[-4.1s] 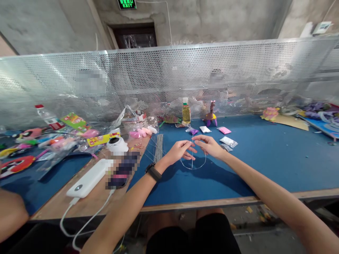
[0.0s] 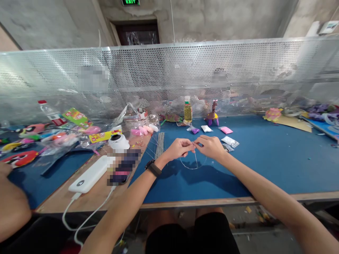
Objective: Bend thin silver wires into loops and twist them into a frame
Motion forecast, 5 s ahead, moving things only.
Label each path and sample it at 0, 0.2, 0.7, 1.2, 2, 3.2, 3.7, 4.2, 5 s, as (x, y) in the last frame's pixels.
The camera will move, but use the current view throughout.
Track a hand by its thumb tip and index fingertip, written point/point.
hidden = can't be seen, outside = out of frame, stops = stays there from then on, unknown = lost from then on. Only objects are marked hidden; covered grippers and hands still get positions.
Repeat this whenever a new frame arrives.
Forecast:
silver wire loop frame: (193, 155) (193, 155) (193, 154) (194, 154) (194, 153) (194, 150) (190, 147) (189, 143) (192, 136)
left hand: (196, 147)/(194, 150) (196, 147)/(193, 150) (195, 145)/(193, 147) (195, 143)/(192, 148) (197, 143)/(194, 147) (192, 140)/(194, 141) (188, 136)/(188, 138) (184, 133)/(183, 134) (183, 133)/(181, 134)
right hand: (196, 142)/(196, 145) (195, 142)/(195, 145) (196, 143)/(191, 143) (196, 143)/(194, 145) (193, 137)/(194, 144) (195, 136)/(192, 141) (190, 148)/(192, 148) (189, 149)/(190, 150) (199, 136)/(199, 137)

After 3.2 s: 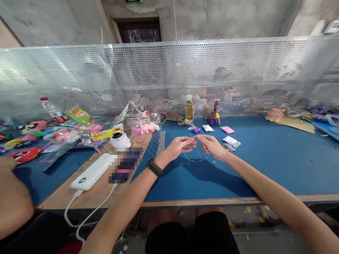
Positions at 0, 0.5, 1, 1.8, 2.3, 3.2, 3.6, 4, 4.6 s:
silver wire loop frame: (195, 150) (191, 147) (191, 142) (194, 135) (196, 136) (193, 141) stops
left hand: (194, 139)/(195, 140) (189, 136)/(189, 137) (186, 132)/(185, 134) (184, 132)/(182, 133) (187, 137)/(188, 134) (184, 133)/(185, 138) (184, 136)/(183, 141) (185, 135)/(184, 139) (187, 138)/(185, 140)
right hand: (197, 136)/(194, 140) (192, 147)/(193, 148) (191, 148)/(191, 149) (201, 135)/(200, 137) (203, 133)/(202, 135) (199, 139)/(202, 144) stops

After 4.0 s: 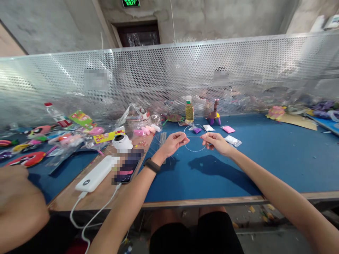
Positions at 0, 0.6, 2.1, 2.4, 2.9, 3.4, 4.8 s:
silver wire loop frame: (194, 138) (195, 139) (198, 141) (195, 145) (198, 139) stops
left hand: (186, 135)/(185, 139) (188, 138)/(186, 141) (190, 145)/(189, 148) (190, 149)/(188, 151) (188, 140)/(189, 140) stops
right hand: (202, 137)/(202, 141) (201, 138)/(201, 143) (202, 136)/(202, 142) (198, 142)/(199, 148) (202, 134)/(201, 139) (203, 133)/(201, 137) (204, 132)/(203, 136)

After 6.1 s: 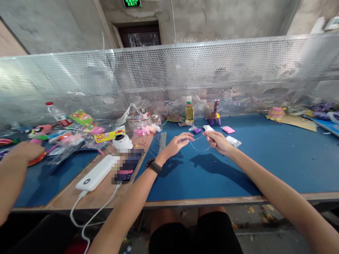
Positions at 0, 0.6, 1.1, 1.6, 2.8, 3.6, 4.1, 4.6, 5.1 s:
silver wire loop frame: (200, 139) (201, 139) (199, 141) (199, 138) (196, 145) (201, 140) (199, 142) (200, 139) (200, 137)
left hand: (191, 141)/(195, 142) (194, 144)/(194, 144) (192, 147)/(191, 148) (189, 138)/(190, 142) (192, 145)/(190, 145) (193, 144)/(195, 144) (193, 147)/(191, 152) (190, 139)/(188, 142) (191, 139)/(193, 140)
right hand: (205, 131)/(204, 135) (206, 131)/(203, 135) (201, 135)/(201, 141) (204, 132)/(202, 137) (198, 138)/(196, 143) (207, 130)/(204, 134) (201, 136)/(201, 143) (206, 131)/(204, 135) (206, 130)/(203, 133)

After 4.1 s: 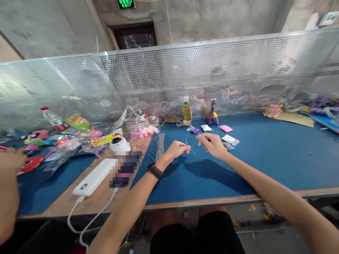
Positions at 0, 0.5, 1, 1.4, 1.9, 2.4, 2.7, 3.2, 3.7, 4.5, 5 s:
left hand: (192, 147)/(189, 152) (187, 139)/(186, 142) (188, 140)/(191, 140) (192, 145)/(190, 145) (194, 142)/(189, 142) (194, 142)/(194, 142) (193, 143)/(193, 142) (189, 139)/(192, 144) (188, 140)/(187, 147) (186, 137)/(186, 146) (185, 138)/(186, 142)
right hand: (199, 136)/(199, 143) (203, 130)/(202, 135) (203, 130)/(201, 133) (204, 130)/(201, 134) (201, 132)/(200, 137) (204, 130)/(201, 134) (202, 131)/(200, 136) (204, 129)/(201, 133) (202, 131)/(201, 137) stops

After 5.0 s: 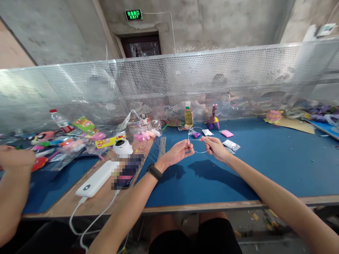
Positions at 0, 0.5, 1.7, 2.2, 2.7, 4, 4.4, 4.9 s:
left hand: (187, 141)/(188, 146) (188, 141)/(189, 143) (193, 144)/(191, 145) (189, 145)/(190, 149) (190, 149)/(189, 149) (187, 142)/(187, 144) (188, 144)/(184, 144) (186, 139)/(189, 146)

